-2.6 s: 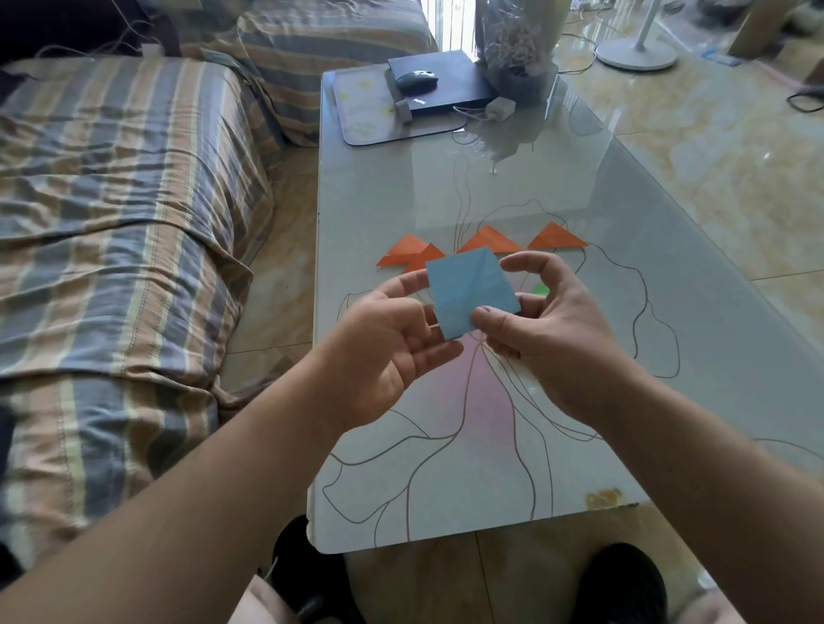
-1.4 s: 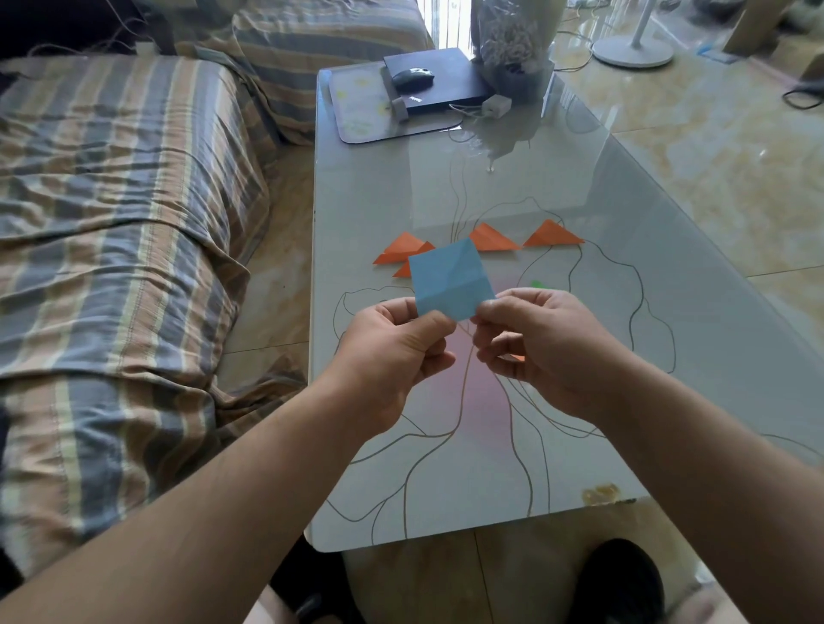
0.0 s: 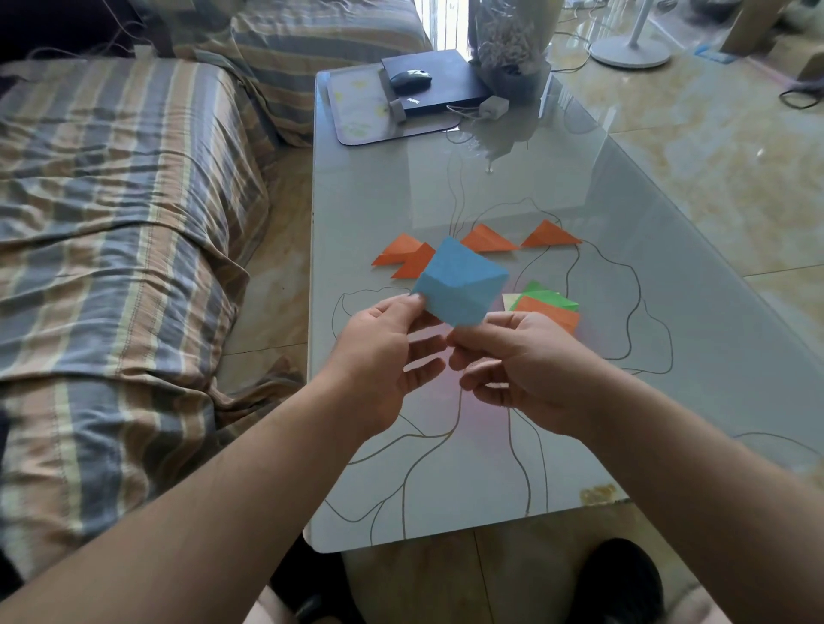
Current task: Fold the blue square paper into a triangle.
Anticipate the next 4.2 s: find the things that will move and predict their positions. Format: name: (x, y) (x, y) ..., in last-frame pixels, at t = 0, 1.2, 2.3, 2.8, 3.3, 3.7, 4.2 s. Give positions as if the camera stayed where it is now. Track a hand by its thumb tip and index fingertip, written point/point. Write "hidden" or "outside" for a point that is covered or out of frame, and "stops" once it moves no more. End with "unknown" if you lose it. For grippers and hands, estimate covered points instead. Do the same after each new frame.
blue square paper: (460, 283) (431, 344) (436, 371) (440, 366) (440, 353) (444, 358) (447, 354)
left hand: (416, 296)/(434, 302) (439, 319)/(441, 303) (445, 347)/(453, 330) (455, 362)/(458, 326) (447, 355)/(455, 316) (460, 323)/(457, 317) (449, 323)/(453, 324)
right hand: (450, 330)/(447, 342) (458, 341)/(452, 314) (450, 351)/(459, 344) (453, 342)/(466, 331) (467, 327)/(471, 311) (464, 324)/(472, 310) (467, 326)/(467, 300)

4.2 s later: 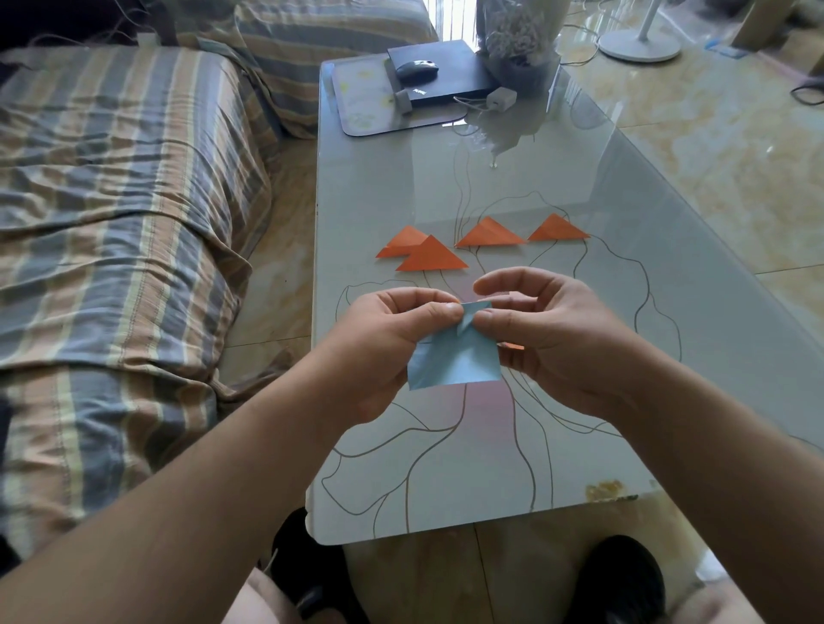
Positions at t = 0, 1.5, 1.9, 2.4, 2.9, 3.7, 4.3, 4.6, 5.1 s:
blue square paper: (455, 346) (466, 356) (461, 349) (467, 355) (466, 357) (447, 335) (454, 333) (450, 325) (452, 322)
left hand: (456, 315)/(461, 316) (459, 325)/(457, 321) (457, 320)/(454, 317) (463, 324)/(459, 319) (462, 326)/(461, 321) (463, 324)/(461, 315) (458, 301)/(472, 313) (442, 297)/(464, 305) (441, 296)/(450, 297)
right hand: (475, 318)/(475, 291) (468, 327)/(473, 296) (464, 342)/(465, 302) (475, 330)/(478, 286) (484, 312)/(492, 276) (465, 342)/(473, 330) (476, 325)/(488, 300) (483, 315)/(482, 310) (482, 303)/(484, 311)

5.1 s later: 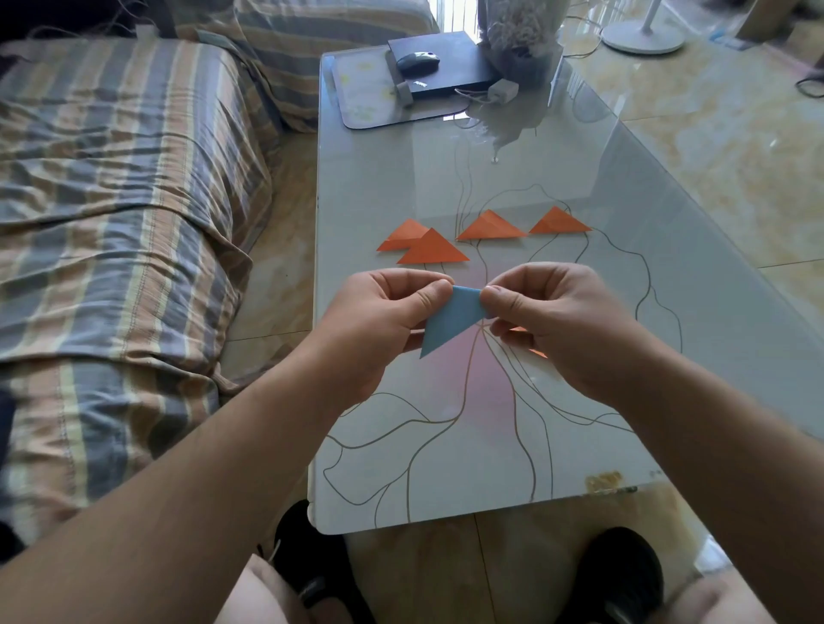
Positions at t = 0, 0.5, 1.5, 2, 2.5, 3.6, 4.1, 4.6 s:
blue square paper: (453, 314) (464, 318) (454, 363) (468, 346) (465, 350) (475, 351) (462, 331) (457, 313)
left hand: (442, 287)/(451, 289) (443, 292)/(449, 296) (466, 317)/(465, 333) (452, 313)/(451, 326) (445, 320)/(436, 337) (467, 290)/(467, 301) (452, 279)/(458, 289) (440, 267)/(444, 274)
right hand: (483, 295)/(485, 303) (499, 286)/(503, 304) (467, 315)/(471, 331) (484, 300)/(486, 316) (479, 305)/(483, 319) (467, 305)/(475, 318) stops

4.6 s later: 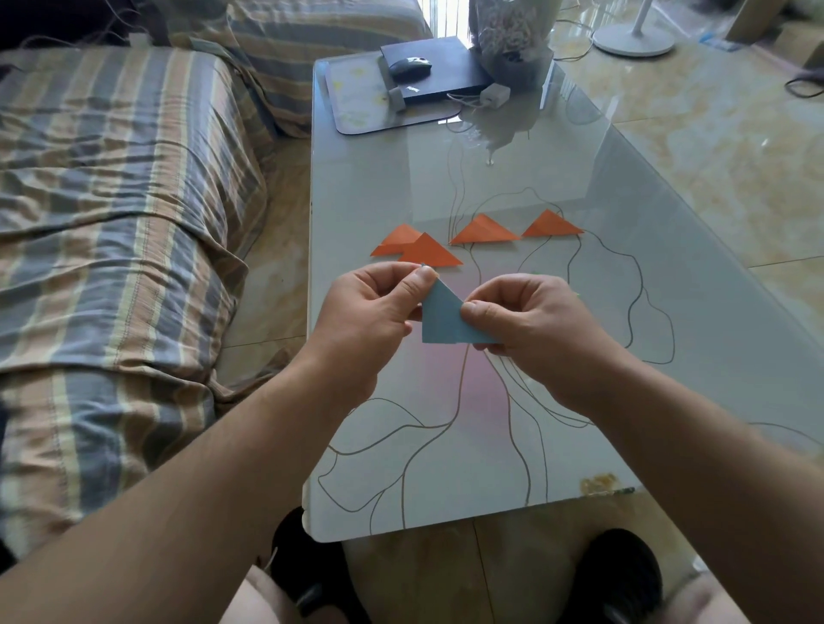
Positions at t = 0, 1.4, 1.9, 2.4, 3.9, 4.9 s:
blue square paper: (448, 318) (426, 299) (413, 299) (474, 263) (472, 282) (457, 324)
left hand: (430, 272)/(435, 279) (399, 254)/(404, 262) (390, 254)/(392, 262) (446, 310)/(464, 286) (461, 319)/(458, 334) (434, 305)/(432, 320)
right hand: (463, 306)/(465, 319) (465, 305)/(480, 320) (481, 306)/(487, 320) (475, 286)/(478, 296) (495, 298)/(508, 301) (471, 319)/(470, 320)

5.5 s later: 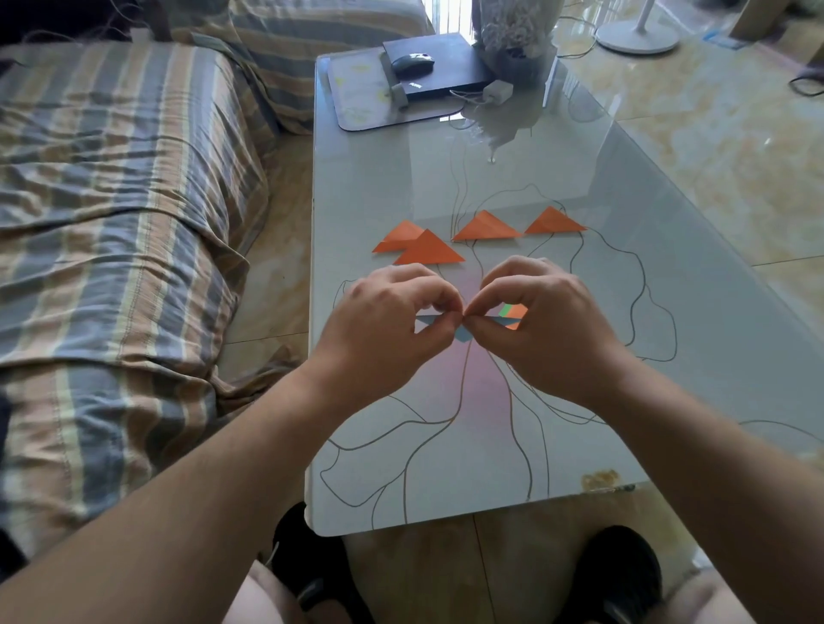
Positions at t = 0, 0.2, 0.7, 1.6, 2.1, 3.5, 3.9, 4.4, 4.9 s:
blue square paper: (463, 327) (463, 327) (466, 317) (460, 324) (451, 317) (454, 342) (453, 334) (449, 324) (439, 314)
left hand: (455, 309)/(459, 308) (452, 307)/(454, 309) (426, 298)/(426, 301) (444, 313)/(444, 316) (433, 303)/(437, 303) (453, 322)/(461, 283) (447, 315)/(456, 321) (446, 302)/(450, 306) (429, 288)/(430, 299)
right hand: (466, 319)/(467, 320) (469, 317)/(468, 320) (477, 309)/(479, 315) (471, 319)/(470, 321) (475, 317)/(495, 317) (466, 326)/(466, 326) (466, 320)/(465, 325) (476, 313)/(477, 321) (487, 296)/(497, 312)

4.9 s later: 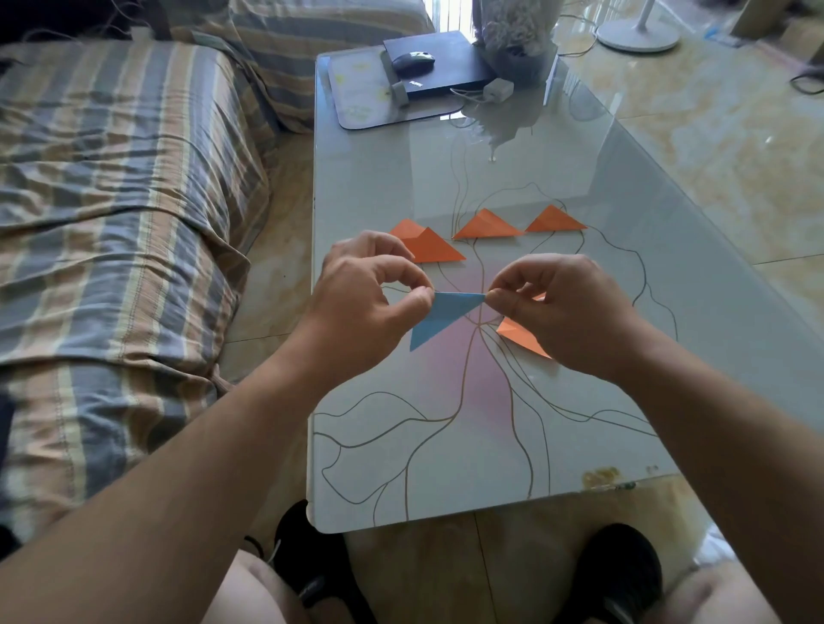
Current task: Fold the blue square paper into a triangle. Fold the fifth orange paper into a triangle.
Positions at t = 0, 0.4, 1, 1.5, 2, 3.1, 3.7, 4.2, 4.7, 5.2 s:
blue square paper: (440, 311) (443, 318) (450, 343) (451, 367) (459, 346) (451, 342) (490, 344) (501, 240) (491, 250) (491, 250)
orange square paper: (525, 332) (525, 332) (525, 332) (525, 332) (525, 332) (525, 332) (525, 332) (525, 332) (525, 332) (590, 307)
left hand: (430, 286)/(431, 297) (431, 290)/(430, 302) (442, 303)/(447, 304) (470, 325)/(473, 329) (450, 316)/(449, 319) (433, 313)/(429, 320) (489, 311)/(491, 314) (524, 337)/(528, 296) (539, 366)/(550, 333) (517, 339)/(522, 342)
right hand: (488, 294)/(498, 309) (490, 296)/(497, 312) (486, 313)/(496, 323) (476, 334)/(486, 342) (490, 314)/(499, 323) (498, 325)/(500, 332) (506, 329)/(510, 331) (510, 239)/(516, 240) (549, 264)/(555, 270) (573, 339)/(563, 323)

